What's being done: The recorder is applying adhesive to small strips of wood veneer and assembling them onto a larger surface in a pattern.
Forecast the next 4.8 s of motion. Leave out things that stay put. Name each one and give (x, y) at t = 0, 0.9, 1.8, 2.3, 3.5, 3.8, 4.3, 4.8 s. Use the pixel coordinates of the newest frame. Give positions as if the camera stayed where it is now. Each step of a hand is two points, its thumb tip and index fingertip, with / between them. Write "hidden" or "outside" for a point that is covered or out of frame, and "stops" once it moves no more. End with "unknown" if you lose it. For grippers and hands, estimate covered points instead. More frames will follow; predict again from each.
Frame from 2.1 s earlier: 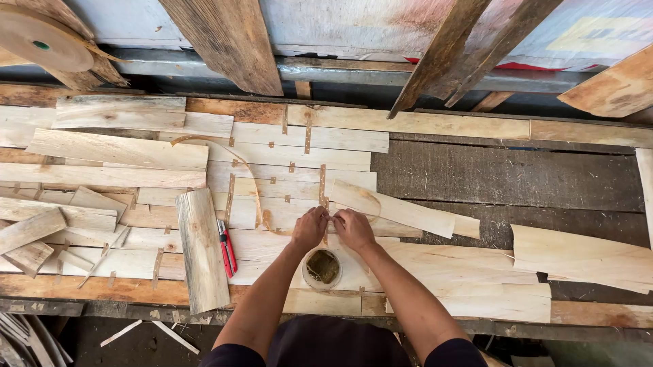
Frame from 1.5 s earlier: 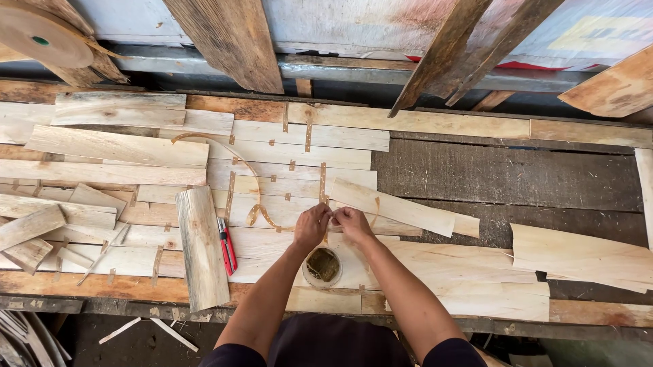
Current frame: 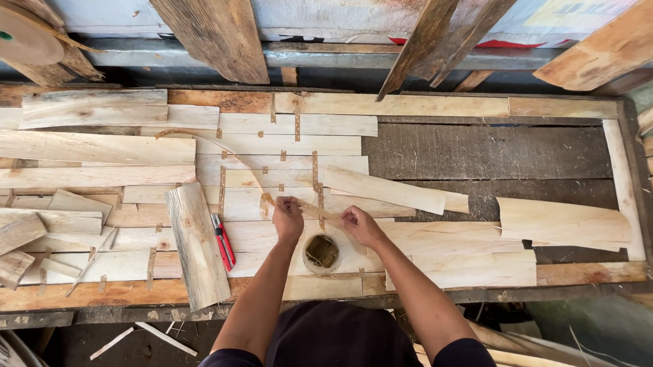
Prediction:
short pale veneer strip: (384, 190) (384, 190) (395, 183) (429, 148) (432, 133) stops
short brown paper tape piece: (329, 215) hidden hidden (338, 237) stops
left hand: (294, 198)/(293, 201) (318, 210)/(315, 200) (351, 182)/(337, 170) (394, 167)/(383, 147) (407, 158)/(398, 138) stops
right hand: (340, 222)/(342, 220) (370, 228)/(371, 220) (404, 198)/(403, 173) (435, 162)/(436, 137) (439, 146)/(439, 122) stops

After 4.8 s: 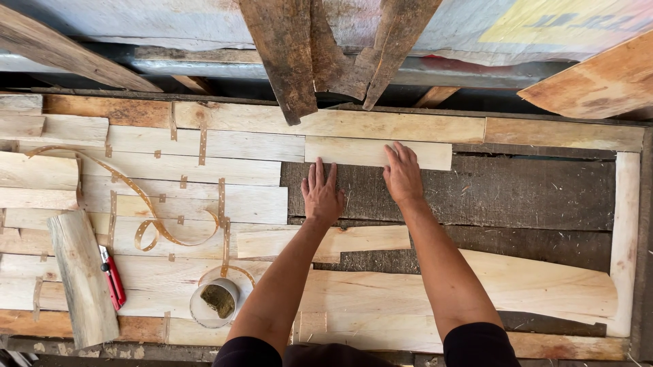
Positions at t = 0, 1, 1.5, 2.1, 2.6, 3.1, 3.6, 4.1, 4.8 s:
narrow tan veneer strip: (335, 240) (325, 247) (335, 248) (331, 236) (340, 212) (357, 185) (360, 181) stops
left hand: (341, 190)/(332, 161) (322, 238)/(324, 227) (320, 253)/(319, 229) (318, 260)/(319, 235) (314, 244)/(313, 215) (320, 218)/(319, 190) (322, 214)/(322, 187) stops
right hand: (384, 168)/(388, 146) (340, 254)/(338, 226) (352, 233)/(348, 226) (343, 241)/(339, 216) (352, 220)/(352, 194) (369, 196)/(366, 172) stops

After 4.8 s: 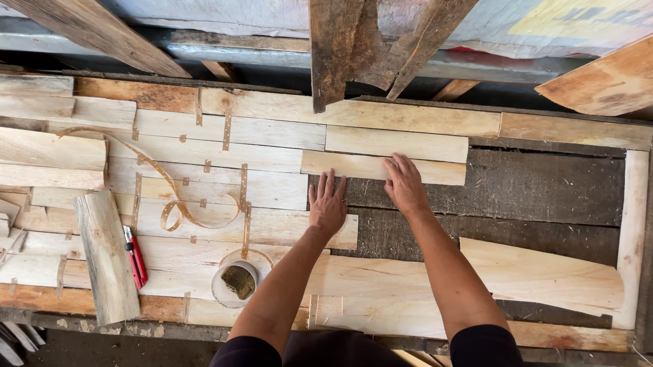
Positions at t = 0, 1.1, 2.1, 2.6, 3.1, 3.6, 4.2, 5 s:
plastic cup with sponge: (238, 281) (238, 281) (238, 281) (238, 281) (238, 281) (238, 281) (238, 281) (247, 265)
left hand: (342, 202)/(342, 175) (343, 202)/(342, 175) (343, 203)/(341, 175) (345, 202)/(342, 174) (341, 206)/(340, 190) (269, 223)/(266, 224) (206, 264)/(207, 259) (202, 265)/(210, 261)
right hand: (386, 181)/(386, 158) (349, 168)/(353, 141) (348, 168)/(353, 142) (348, 169)/(353, 143) (343, 186)/(351, 164) (321, 227)/(324, 212) (261, 271)/(262, 267) (265, 260)/(266, 252)

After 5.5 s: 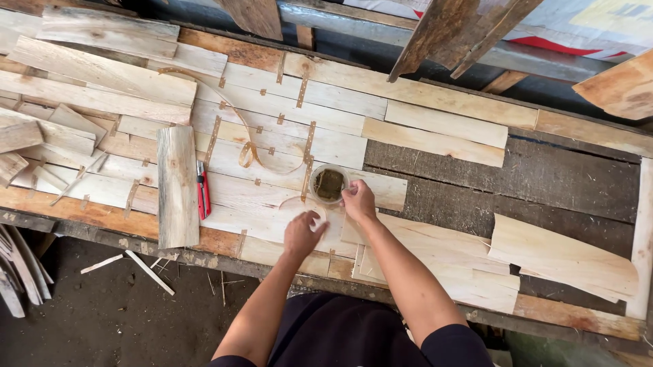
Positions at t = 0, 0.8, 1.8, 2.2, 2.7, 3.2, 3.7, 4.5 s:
wide long veneer strip: (426, 243) (426, 243) (416, 244) (418, 233) (452, 196) (459, 188) (455, 183) (454, 181)
left hand: (327, 225)/(318, 220) (343, 219)/(336, 216) (337, 206)/(338, 205) (329, 190)/(330, 194) (387, 198)/(373, 176) (393, 198)/(385, 175) stops
right hand: (343, 190)/(347, 185) (377, 200)/(382, 200) (377, 256)/(383, 214) (376, 244)/(381, 204) (410, 206)/(413, 171) (421, 196)/(424, 161) (419, 193)/(418, 158) (419, 192)/(417, 160)

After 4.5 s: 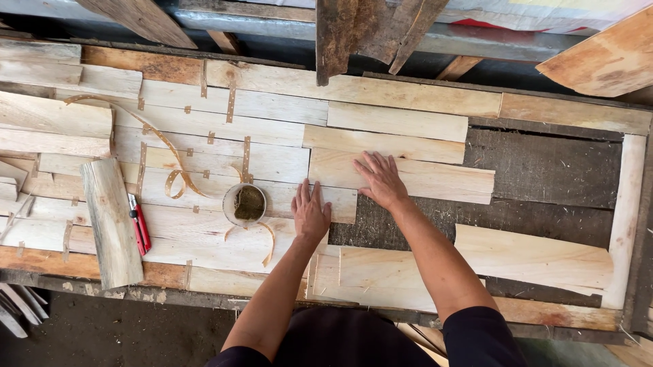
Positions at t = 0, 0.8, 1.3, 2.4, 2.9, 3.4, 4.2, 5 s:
left hand: (328, 204)/(314, 180) (329, 200)/(315, 177) (335, 180)/(326, 155) (335, 184)/(324, 149) (335, 184)/(324, 148) (335, 186)/(324, 149) (324, 187)/(325, 152) (326, 188)/(326, 151)
right hand: (360, 194)/(354, 161) (360, 193)/(354, 161) (360, 189)/(354, 162) (356, 182)/(357, 159) (356, 182)/(356, 159) (358, 185)/(363, 153) (349, 188)/(360, 153) (350, 191)/(358, 169)

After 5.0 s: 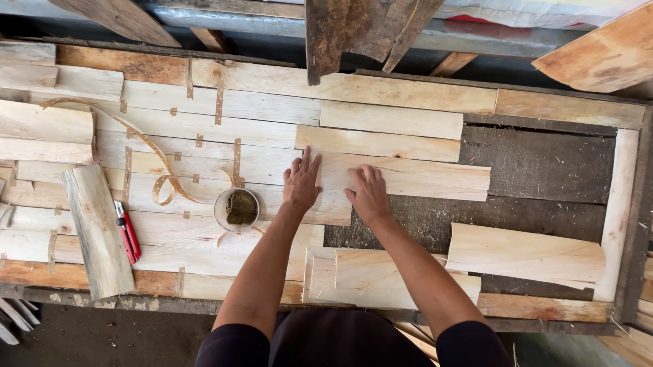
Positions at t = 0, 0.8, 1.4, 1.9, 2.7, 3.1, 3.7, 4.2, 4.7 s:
left hand: (319, 192)/(318, 154) (315, 185)/(317, 154) (322, 182)/(316, 153) (320, 183)/(315, 150) (317, 182)/(326, 150) (316, 187)/(325, 155) (317, 184)/(319, 160) (355, 190)/(359, 165) (380, 192)/(371, 164)
right hand: (344, 194)/(352, 171) (344, 199)/(355, 194) (344, 199)/(353, 195) (348, 182)/(357, 157) (356, 181)/(337, 152) (355, 180)/(339, 153) (352, 184)/(365, 170) (390, 181)/(399, 164) (446, 182)/(480, 172)

